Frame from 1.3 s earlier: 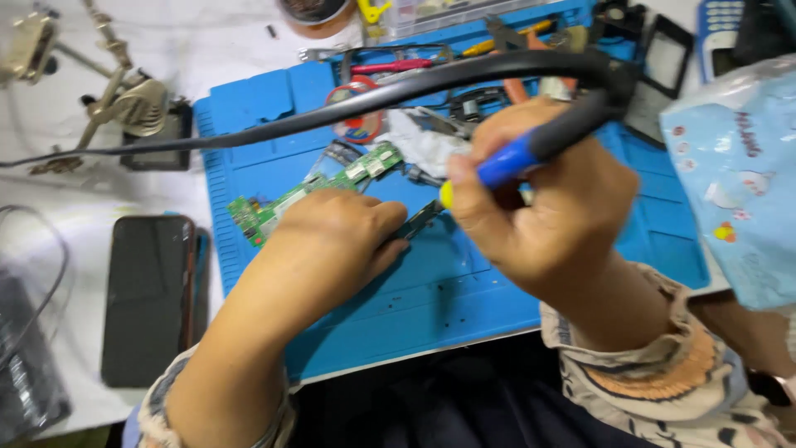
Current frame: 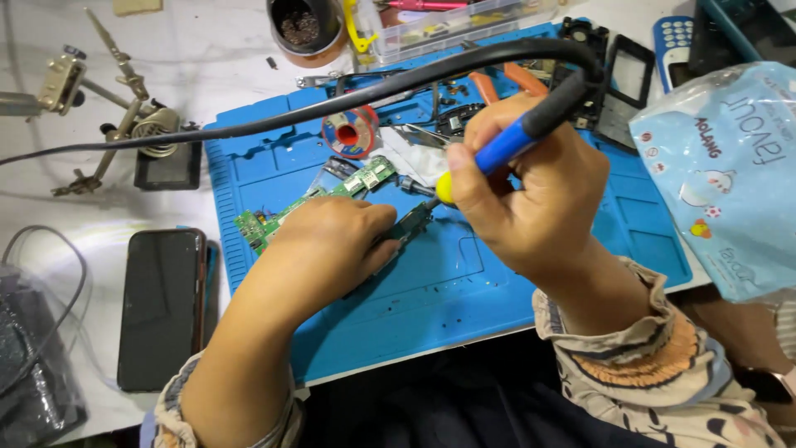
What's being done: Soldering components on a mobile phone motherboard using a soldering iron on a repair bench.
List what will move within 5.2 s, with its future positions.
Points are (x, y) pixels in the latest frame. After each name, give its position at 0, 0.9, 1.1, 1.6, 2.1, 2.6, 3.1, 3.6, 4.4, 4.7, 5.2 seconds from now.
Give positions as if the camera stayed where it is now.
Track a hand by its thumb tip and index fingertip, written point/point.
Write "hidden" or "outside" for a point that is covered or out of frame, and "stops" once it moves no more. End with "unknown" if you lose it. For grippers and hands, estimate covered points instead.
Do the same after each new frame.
blue and yellow soldering iron: (495, 153) (488, 153) (484, 138) (497, 96) (495, 99) (492, 98) (475, 138) (478, 122) (465, 186) (462, 181) (441, 167)
left hand: (392, 248)/(364, 243) (395, 249)/(370, 244) (395, 250)/(370, 247) (393, 246)/(377, 247) (392, 239)/(378, 255) (396, 248)/(377, 248) (397, 244)/(372, 243) (396, 242)/(372, 243) (388, 238)/(372, 228) (392, 241)/(367, 236) (404, 246)/(379, 248)
right hand: (457, 140)/(478, 152) (454, 142)/(474, 147) (446, 128)/(469, 136) (463, 80)/(490, 88) (463, 74)/(509, 114) (451, 81)/(475, 87) (435, 139)/(465, 137) (444, 119)/(485, 93) (439, 187)/(448, 167) (432, 192)/(436, 179) (413, 181)/(421, 178)

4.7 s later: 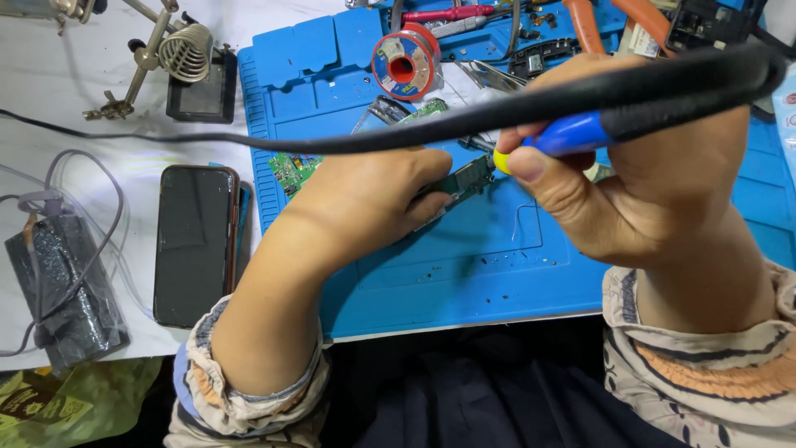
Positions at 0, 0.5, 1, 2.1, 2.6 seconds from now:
blue and yellow soldering iron: (560, 137) (529, 115) (589, 104) stops
dark green phone motherboard: (454, 187) (467, 198) (454, 186) stops
left hand: (441, 201)/(413, 193) (455, 209)/(428, 208) (442, 196)/(410, 189) (439, 201)/(409, 192) (437, 202)/(412, 195)
right hand: (516, 148)/(522, 131) (491, 132)/(498, 128) (541, 118)/(558, 88) stops

